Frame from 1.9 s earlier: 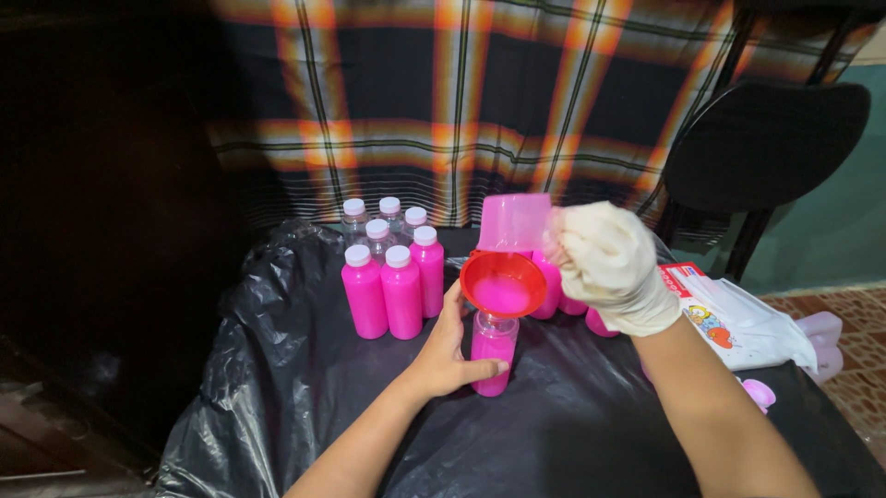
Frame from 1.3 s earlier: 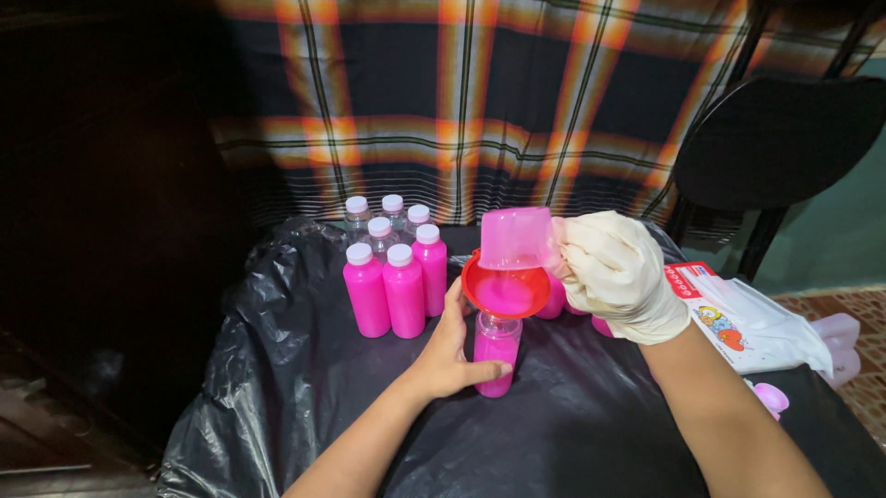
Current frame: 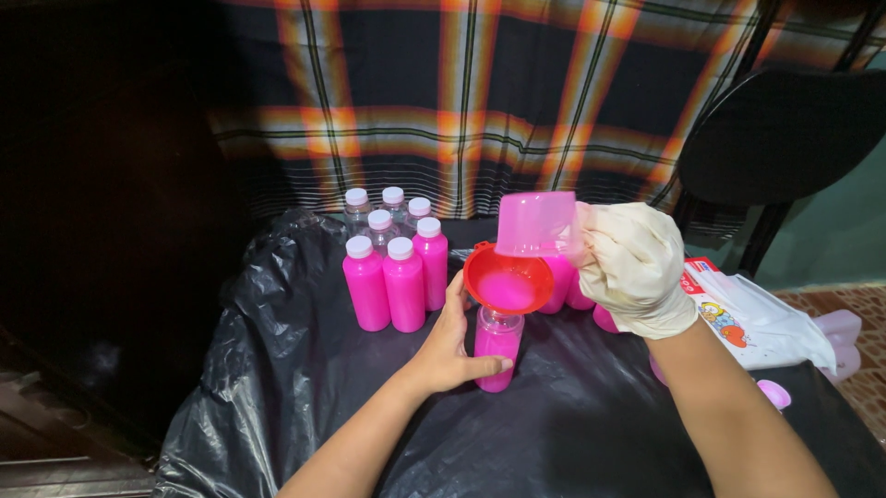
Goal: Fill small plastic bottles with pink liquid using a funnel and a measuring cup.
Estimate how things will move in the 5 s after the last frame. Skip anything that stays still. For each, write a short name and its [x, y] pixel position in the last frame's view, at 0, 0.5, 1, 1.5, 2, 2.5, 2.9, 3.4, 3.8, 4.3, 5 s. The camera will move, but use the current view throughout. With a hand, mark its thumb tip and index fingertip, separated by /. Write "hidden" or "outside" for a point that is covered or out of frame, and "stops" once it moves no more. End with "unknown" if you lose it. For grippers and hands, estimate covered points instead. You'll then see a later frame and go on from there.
right hand: [568, 235]/[578, 235] [567, 248]/[578, 234] [563, 249]/[576, 238] [559, 256]/[574, 241] [564, 259]/[574, 235] [564, 262]/[575, 241] [563, 258]/[574, 240] [563, 259]/[573, 234] [559, 258]/[565, 240] [551, 261]/[562, 243] [555, 265]/[567, 251]

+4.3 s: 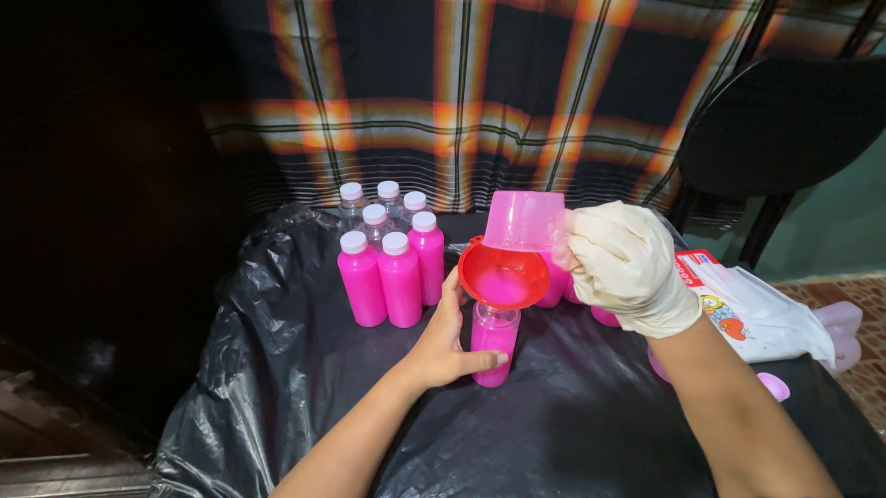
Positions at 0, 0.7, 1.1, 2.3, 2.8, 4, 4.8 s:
clear plastic measuring cup: [525, 221] [521, 227] [509, 239] [516, 245] [510, 243] [625, 262] outside
left hand: [512, 364]/[474, 255] [510, 362]/[469, 252] [506, 365]/[460, 252] [497, 365]/[446, 254] [494, 367]/[445, 254] [488, 369]/[444, 261] [515, 343]/[493, 256]
right hand: [547, 255]/[558, 236] [551, 259]/[563, 244] [536, 271]/[551, 257] [534, 274]/[559, 262] [533, 276]/[552, 262] [669, 270]/[690, 311] outside

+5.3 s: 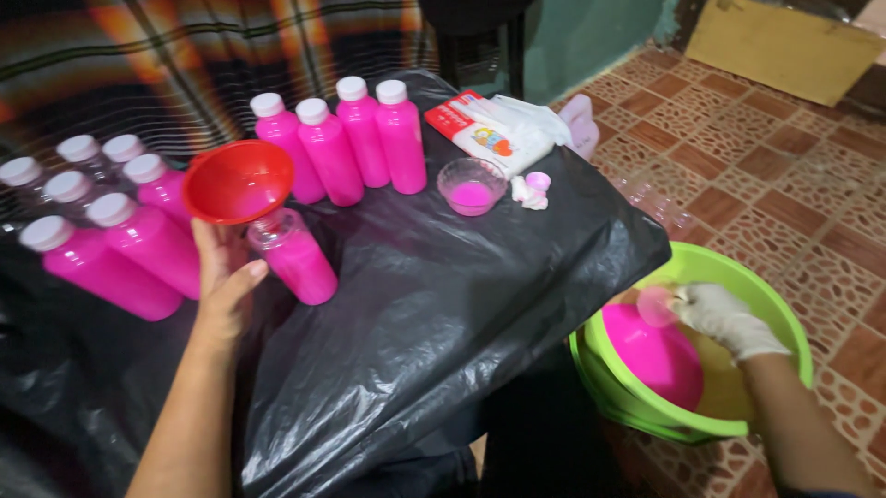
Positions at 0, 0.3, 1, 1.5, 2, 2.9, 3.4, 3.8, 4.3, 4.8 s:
clear plastic measuring cup: [659, 304] [616, 302] [570, 300] [569, 326] [579, 332] [565, 365] [594, 343] [622, 341] stops
left hand: [264, 265]/[218, 184] [210, 261]/[166, 166] [175, 213]/[174, 130] [212, 256]/[211, 180] [217, 260]/[221, 194] [227, 280]/[231, 210] [240, 284]/[225, 203] stops
right hand: [665, 301]/[668, 300] [616, 297]/[620, 296] [569, 298]/[564, 296] [571, 332]/[577, 339] [597, 350]/[590, 346] [571, 370]/[574, 375] [609, 345]/[609, 350] [644, 352]/[639, 359] stops

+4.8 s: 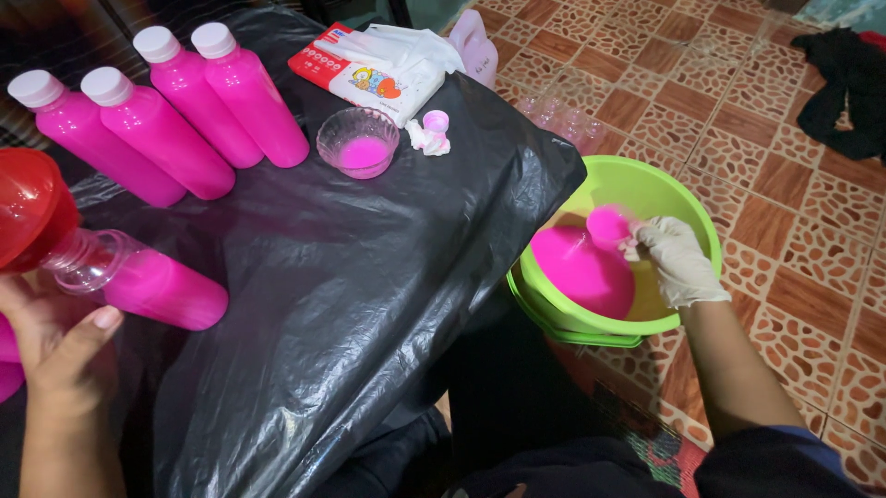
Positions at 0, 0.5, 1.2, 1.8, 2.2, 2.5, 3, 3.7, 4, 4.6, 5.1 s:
clear plastic measuring cup: [609, 227] [615, 217] [614, 221] [618, 218] [623, 222] [622, 226] [618, 227] [626, 216] [617, 227] [619, 226] [621, 218]
left hand: [107, 314]/[23, 227] [110, 317]/[6, 228] [109, 318]/outside [109, 319]/outside [111, 317]/[14, 230] [108, 319]/[12, 228] [106, 318]/[5, 225] [112, 317]/outside stops

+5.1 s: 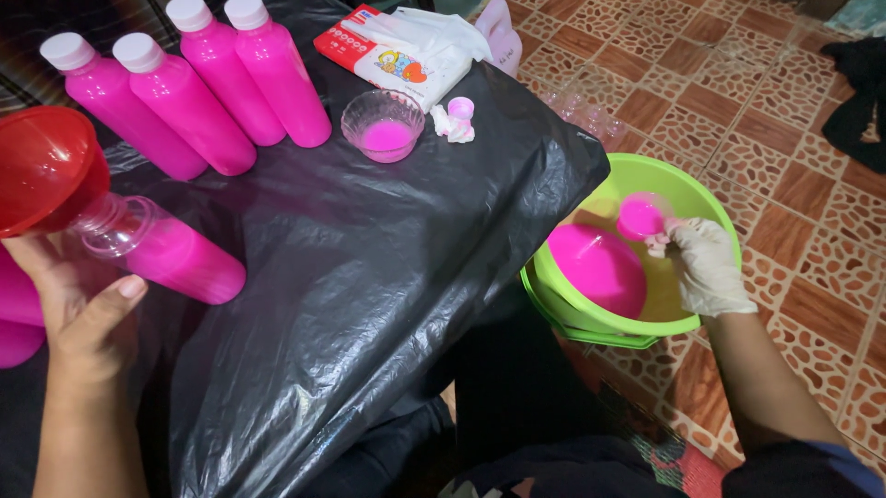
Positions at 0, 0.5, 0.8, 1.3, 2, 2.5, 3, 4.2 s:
left hand: [139, 281]/[20, 183] [134, 283]/[16, 183] [132, 281]/[20, 187] [133, 282]/[30, 190] [129, 283]/[33, 190] [131, 284]/[37, 190] [130, 283]/[45, 191] [133, 285]/[44, 191]

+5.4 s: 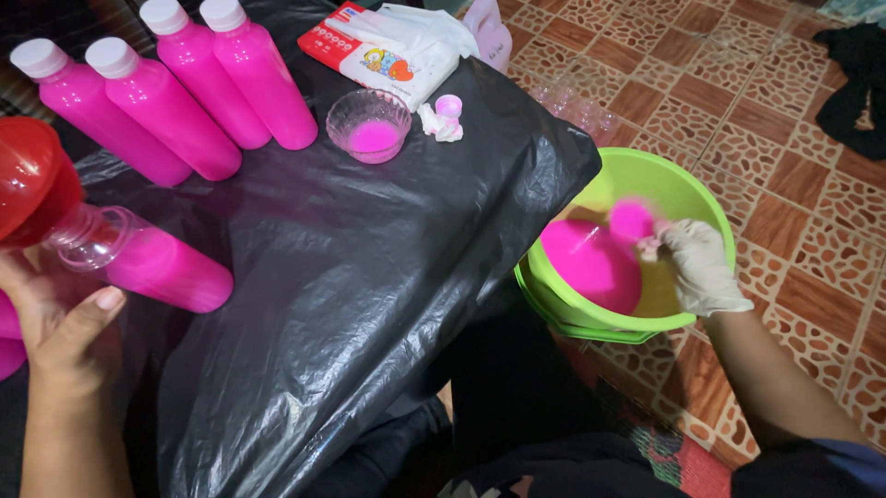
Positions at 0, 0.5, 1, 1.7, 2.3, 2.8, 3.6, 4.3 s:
clear plastic measuring cup: [633, 220] [650, 209] [632, 220] [651, 205] [442, 18] outside outside outside
left hand: [110, 295]/[21, 206] [109, 297]/[10, 205] [108, 298]/[12, 206] [103, 307]/outside [95, 305]/[1, 237] [153, 292]/[39, 204] [107, 282]/outside [60, 293]/outside
right hand: [654, 224]/[650, 236] [674, 217]/[673, 223] [654, 226]/[652, 237] [673, 209]/[672, 218] outside/[517, 13] outside outside outside

